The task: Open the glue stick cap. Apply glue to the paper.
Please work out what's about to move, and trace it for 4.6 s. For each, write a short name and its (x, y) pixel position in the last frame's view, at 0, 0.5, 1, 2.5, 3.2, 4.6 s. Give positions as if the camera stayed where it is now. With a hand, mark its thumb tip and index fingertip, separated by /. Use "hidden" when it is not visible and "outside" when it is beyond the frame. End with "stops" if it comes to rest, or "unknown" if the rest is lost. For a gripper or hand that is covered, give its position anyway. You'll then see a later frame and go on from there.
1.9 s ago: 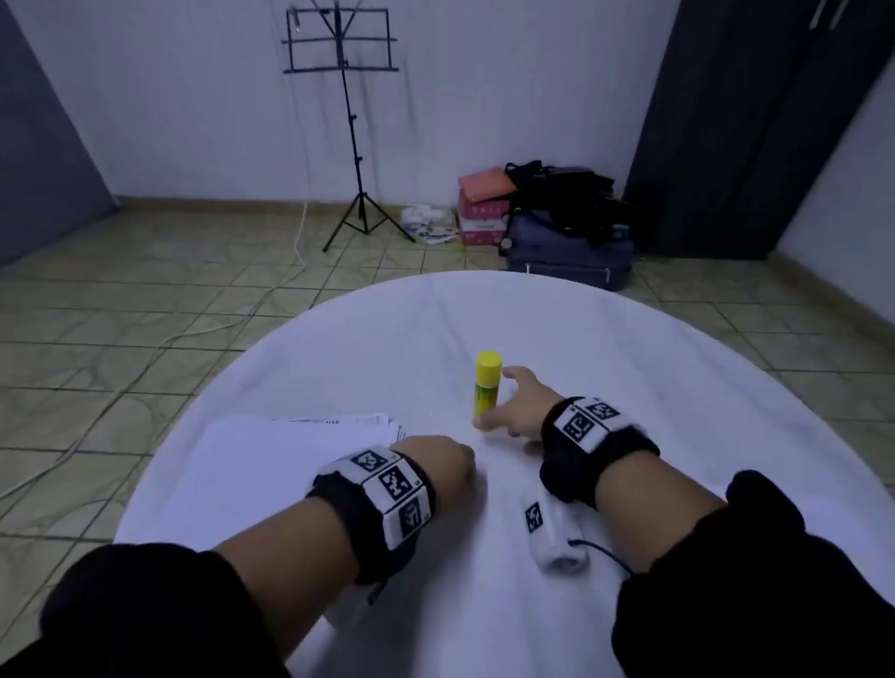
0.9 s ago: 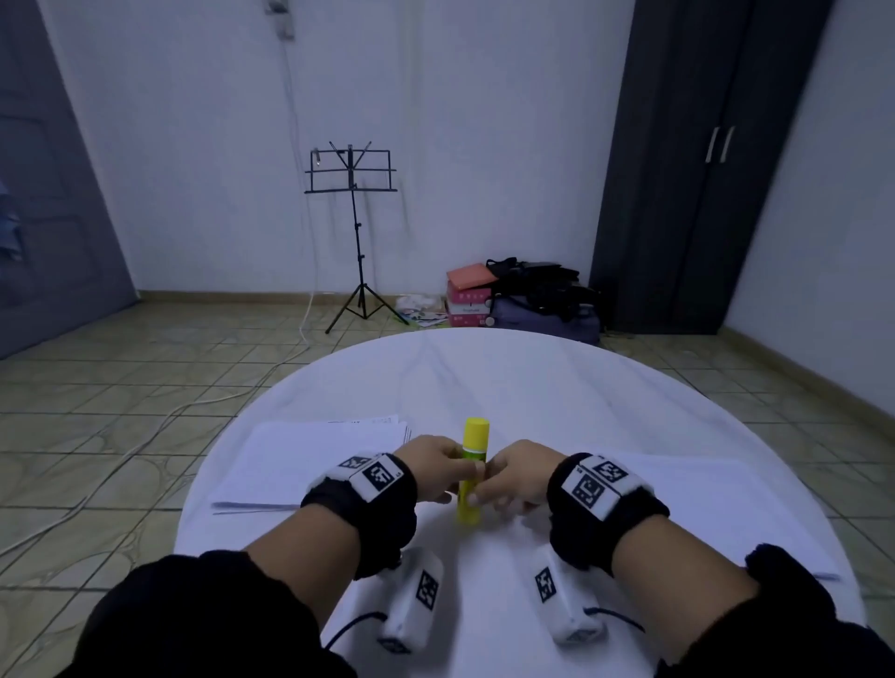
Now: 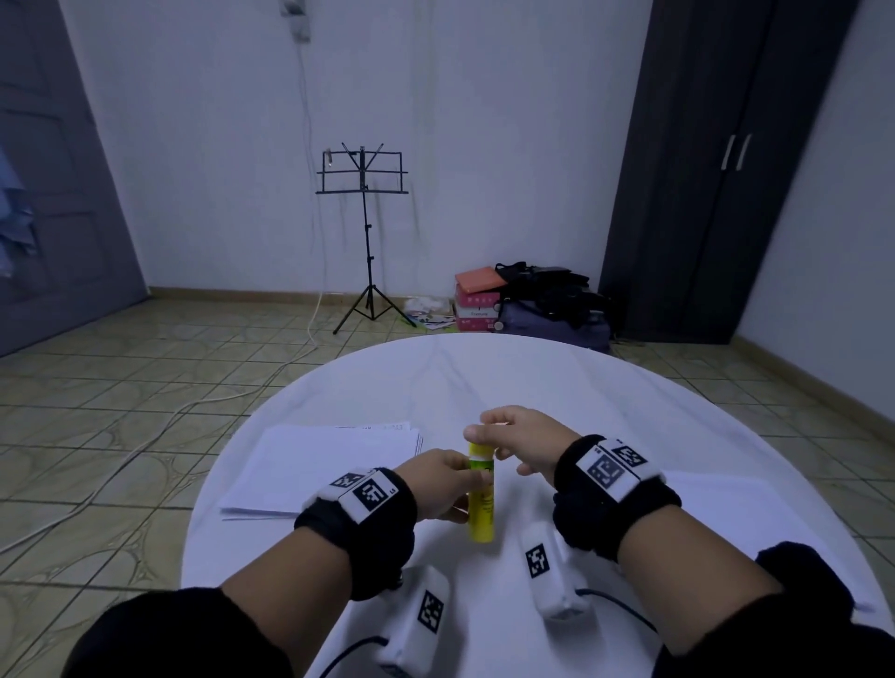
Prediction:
yellow glue stick: (481, 495) (462, 505) (459, 503) (476, 432) (432, 474) (396, 503)
blank white paper sheet: (734, 514) (734, 514) (734, 514) (734, 514) (734, 514) (683, 531)
left hand: (487, 474)/(486, 483) (468, 484)/(461, 497) (466, 482)/(455, 494) (482, 416)/(479, 429) (443, 476)/(434, 463) (629, 505)/(617, 506)
right hand: (465, 428)/(474, 427) (478, 425)/(479, 411) (476, 453)/(488, 408) (508, 445)/(490, 466) (507, 484)/(517, 508) (666, 543)/(693, 549)

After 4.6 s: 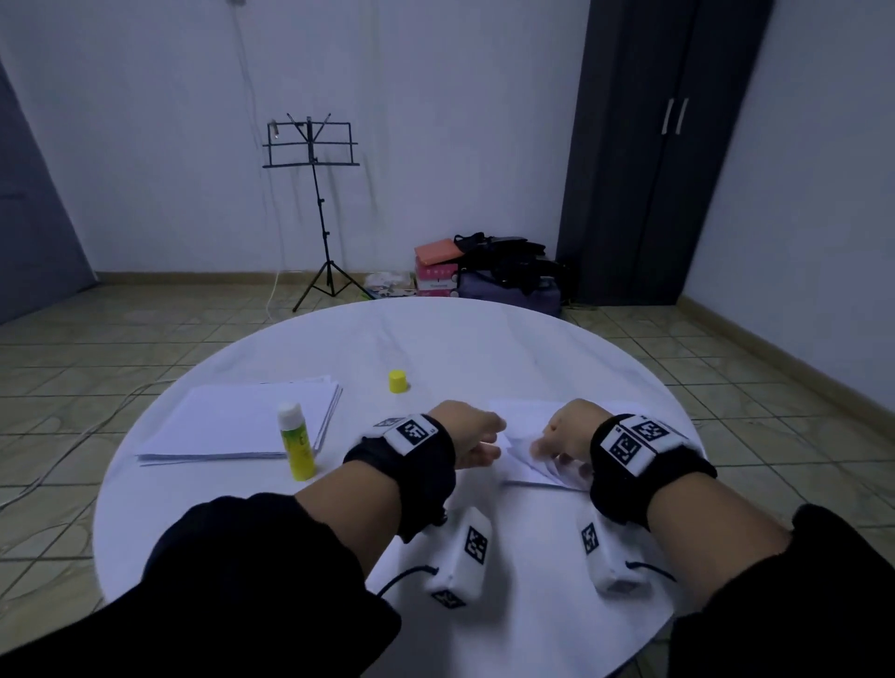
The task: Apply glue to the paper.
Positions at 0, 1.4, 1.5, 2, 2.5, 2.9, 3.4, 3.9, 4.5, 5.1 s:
yellow glue stick: (296, 442) (296, 442) (296, 442) (327, 401) (354, 411) (346, 429) (460, 428) (317, 472) (409, 512) (470, 433)
blank white paper sheet: (538, 440) (382, 512) stops
left hand: (500, 424)/(493, 428) (335, 529)/(346, 479) (321, 536)/(336, 479) (318, 570)/(341, 504) (316, 553)/(340, 488) (312, 562)/(338, 493) (308, 566)/(335, 498) (307, 563)/(333, 470) (309, 559)/(342, 487) (307, 562)/(333, 502)
right hand: (532, 455)/(553, 457) (320, 458)/(343, 418) (303, 455)/(328, 410) (320, 412)/(329, 419) (346, 407)/(365, 416) (332, 418)/(357, 415) (448, 418)/(472, 419) (297, 463)/(327, 463) (399, 500)/(420, 499) (462, 422)/(482, 430)

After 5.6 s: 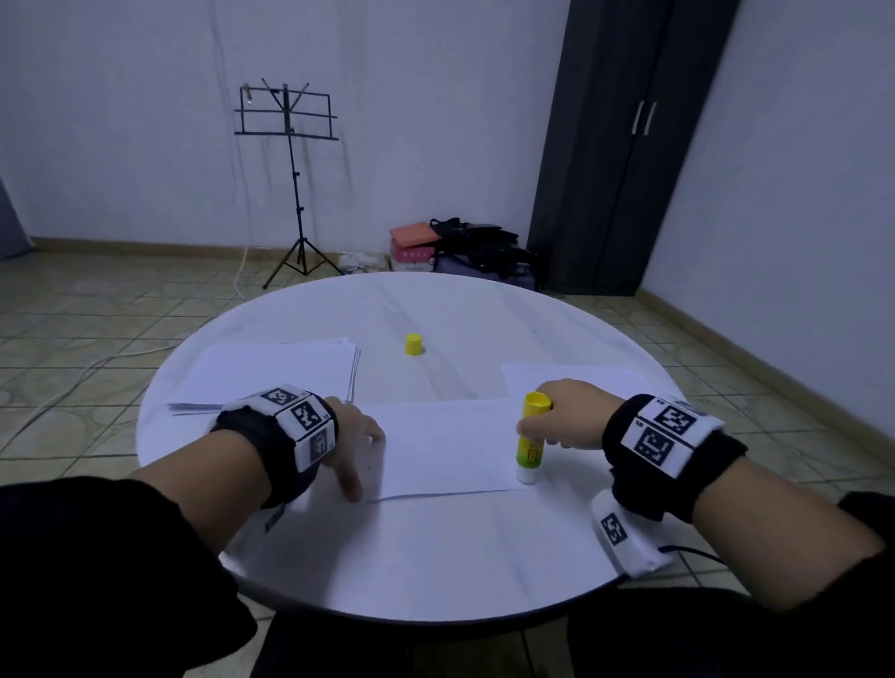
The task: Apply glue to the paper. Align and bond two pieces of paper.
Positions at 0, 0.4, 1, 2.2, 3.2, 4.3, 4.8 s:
yellow glue stick: (531, 438) (572, 400) (579, 418) hidden (581, 396) stops
blank white paper sheet: (266, 373) (266, 373) (266, 373) (269, 377) (351, 348) (438, 407) (442, 436)
left hand: (361, 496)/(381, 435) (356, 496)/(379, 434) (357, 493)/(377, 420) (208, 402)/(216, 366) (270, 363)/(250, 339) (354, 428)/(367, 408) (368, 474)/(374, 452)
right hand: (520, 426)/(537, 430) (569, 419)/(565, 393) (577, 463)/(593, 446) (307, 386)/(343, 372) (382, 351)/(388, 329) (504, 426)/(506, 408) (514, 450)/(539, 447)

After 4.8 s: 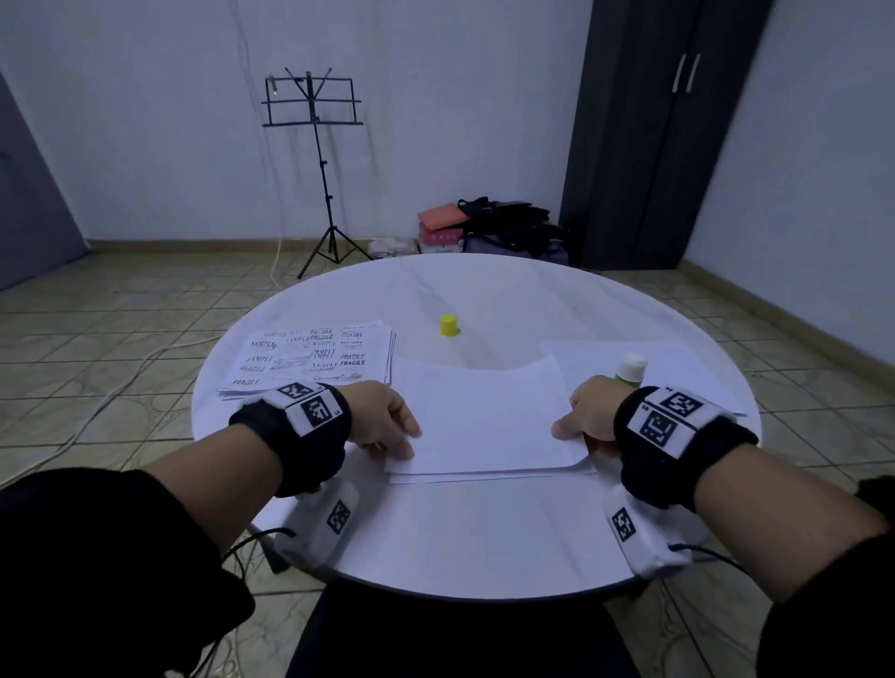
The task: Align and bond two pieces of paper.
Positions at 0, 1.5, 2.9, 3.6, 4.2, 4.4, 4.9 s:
blank white paper sheet: (482, 417) (484, 429) (493, 422) (465, 424) stops
left hand: (410, 455)/(415, 434) (413, 469)/(416, 443) (442, 457)/(417, 429) (414, 485)/(413, 414) (385, 513)/(393, 425) (378, 519)/(393, 424) (377, 512)/(394, 417)
right hand: (557, 430)/(585, 426) (568, 452)/(579, 443) (564, 435)/(567, 431) (560, 450)/(550, 428) (439, 485)/(425, 440) (436, 492)/(414, 430) (566, 510)/(524, 425)

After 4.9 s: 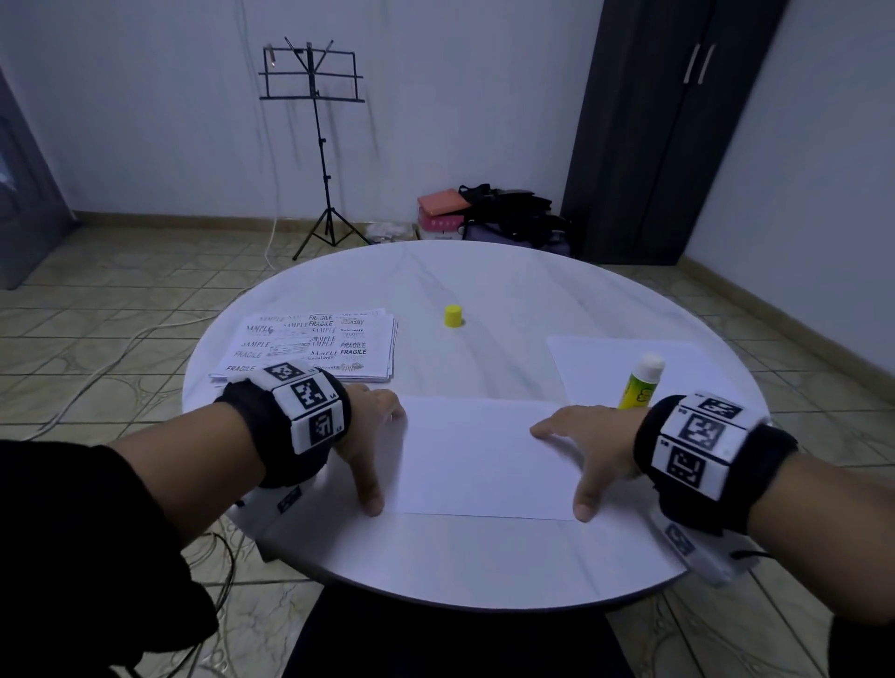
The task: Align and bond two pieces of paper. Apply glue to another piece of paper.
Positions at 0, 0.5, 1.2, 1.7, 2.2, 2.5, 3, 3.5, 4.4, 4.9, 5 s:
blank white paper sheet: (478, 457) (488, 438) (475, 356) (449, 343) (469, 343) (479, 343) stops
paper sheet stamped FRAGILE and SAMPLE: (308, 344) (308, 344) (308, 344) (308, 344) (308, 344) (313, 352) (315, 353) (309, 346) (337, 351) (452, 441) (479, 456)
left hand: (380, 511)/(397, 411) (394, 464)/(417, 433) (440, 387)/(422, 374) (428, 366)/(412, 337) (267, 359)/(263, 329) (263, 369)/(256, 339) (267, 370)/(258, 333) (270, 368)/(207, 272) (267, 329)/(250, 332) (367, 445)/(373, 382) (389, 471)/(403, 433)
right hand: (576, 514)/(532, 424) (551, 461)/(559, 468) (508, 392)/(514, 396) (477, 367)/(483, 361) (345, 356)/(385, 348) (344, 366)/(387, 341) (351, 361)/(363, 334) (343, 342)/(350, 337) (384, 342)/(396, 340) (520, 444)/(551, 429) (551, 463)/(581, 447)

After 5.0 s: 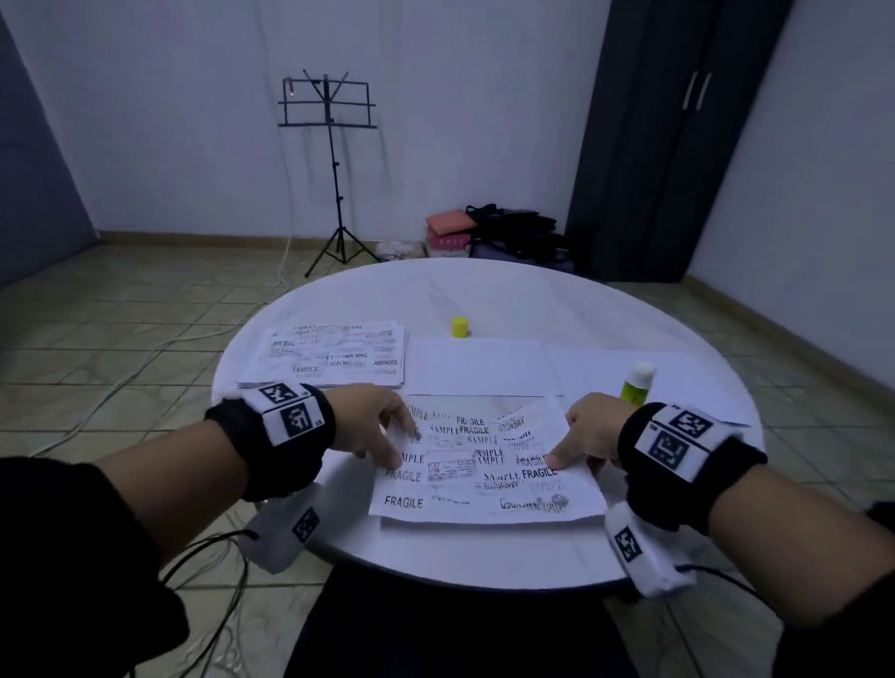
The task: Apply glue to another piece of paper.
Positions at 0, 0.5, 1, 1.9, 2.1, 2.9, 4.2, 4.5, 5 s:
yellow glue stick: (636, 386) (636, 386) (633, 399) (428, 379) (438, 384) (471, 397) (597, 414) (578, 396) (619, 455)
paper sheet stamped FRAGILE and SAMPLE: (484, 459) (503, 467) (494, 462) stops
left hand: (401, 467)/(413, 432) (431, 477)/(441, 445) (427, 476)/(436, 441) (420, 509)/(431, 450) (420, 507)/(432, 447) (420, 519)/(413, 411) (409, 518)/(445, 420) (412, 527)/(458, 432) (409, 523)/(454, 430)
right hand: (550, 462)/(577, 446) (603, 472)/(640, 478) (619, 414)/(630, 404) (410, 375)/(444, 378) (422, 380)/(454, 379) (454, 391)/(481, 394) (576, 410)/(602, 417) (555, 390)/(589, 397) (610, 466)/(622, 450)

